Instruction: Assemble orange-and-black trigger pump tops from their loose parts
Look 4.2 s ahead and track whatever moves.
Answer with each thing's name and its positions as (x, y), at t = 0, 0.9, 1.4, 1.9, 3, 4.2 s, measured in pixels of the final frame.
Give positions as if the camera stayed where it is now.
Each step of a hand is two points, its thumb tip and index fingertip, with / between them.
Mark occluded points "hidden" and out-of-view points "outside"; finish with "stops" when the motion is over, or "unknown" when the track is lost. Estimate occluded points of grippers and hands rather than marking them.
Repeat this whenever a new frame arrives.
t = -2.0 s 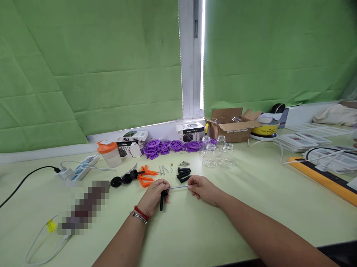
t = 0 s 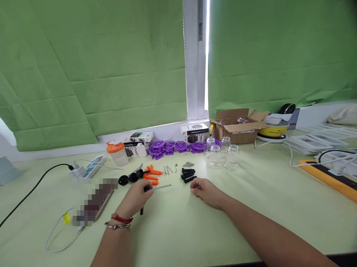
black pump head with metal tube: (148, 189) (121, 202) stops
black pump head with metal tube: (124, 179) (124, 179) (127, 179) (125, 161) (150, 170) (168, 185)
left hand: (152, 192)/(152, 194) (121, 184)/(120, 176) (124, 183)/(127, 180) (126, 166)/(126, 159) (153, 172)/(153, 168) (171, 185)/(172, 184)
right hand: (193, 191)/(193, 191) (192, 191)/(194, 193) (193, 192)/(193, 194) (192, 191)/(193, 193) (177, 167)/(176, 167) (193, 180)/(193, 182)

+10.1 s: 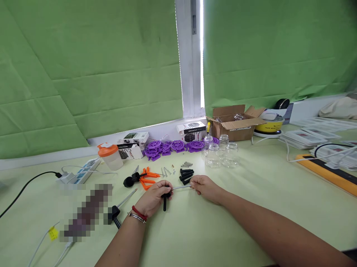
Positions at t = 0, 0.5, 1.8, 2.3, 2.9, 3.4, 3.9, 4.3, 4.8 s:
black pump head with metal tube: (167, 193) (163, 188) (112, 215) stops
black pump head with metal tube: (129, 182) (129, 182) (129, 182) (129, 182) (129, 181) (125, 177) (174, 194) (169, 195) (169, 194)
left hand: (172, 190)/(172, 189) (170, 191)/(169, 187) (116, 200)/(115, 206) (119, 193)/(117, 196) (129, 187)/(125, 176) (125, 182)/(125, 180) (172, 204)/(178, 194) (174, 203)/(176, 200) (174, 203)/(177, 199)
right hand: (191, 185)/(194, 188) (191, 183)/(194, 189) (191, 182)/(194, 190) (191, 182)/(194, 190) (192, 181)/(195, 190) (192, 182)/(195, 189) (195, 175)/(194, 181) (181, 166)/(179, 168) (173, 167)/(174, 166)

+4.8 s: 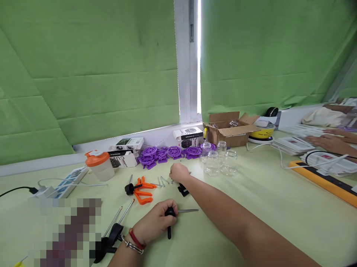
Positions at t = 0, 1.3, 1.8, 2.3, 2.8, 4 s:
black pump head with metal tube: (171, 213) (167, 206) stops
left hand: (175, 221)/(177, 216) (177, 207)/(172, 208) stops
right hand: (171, 176)/(172, 175) (195, 200)/(196, 196) (196, 201)/(195, 197) (195, 200)/(196, 200) (193, 196)/(196, 200) (192, 197)/(195, 199)

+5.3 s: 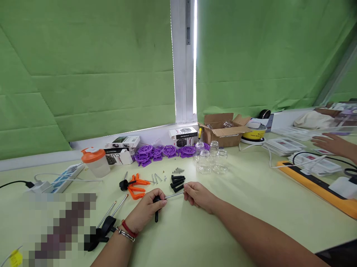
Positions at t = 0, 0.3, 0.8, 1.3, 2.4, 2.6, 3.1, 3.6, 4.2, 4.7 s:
black pump head with metal tube: (158, 200) (158, 199) (158, 199) (159, 199) (91, 198) (99, 207) (94, 215) stops
black pump head with metal tube: (124, 185) (124, 185) (124, 185) (124, 185) (124, 185) (124, 185) (124, 185) (126, 182) (152, 185) (151, 182)
left hand: (167, 201)/(164, 202) (168, 201)/(164, 202) (166, 202)/(163, 202) (167, 201)/(164, 202) (98, 197)/(97, 193) (102, 208)/(103, 204) (121, 194)/(120, 186) (125, 184)/(128, 185) (152, 190)/(150, 179) (152, 188)/(151, 177)
right hand: (184, 185)/(186, 195) (184, 190)/(186, 195) (184, 194)/(185, 192) (184, 191)/(184, 194) (183, 194)/(184, 197) (182, 194)/(184, 197) (182, 194)/(184, 197) (182, 194)/(184, 197) (174, 175)/(171, 175) (168, 173)/(165, 175)

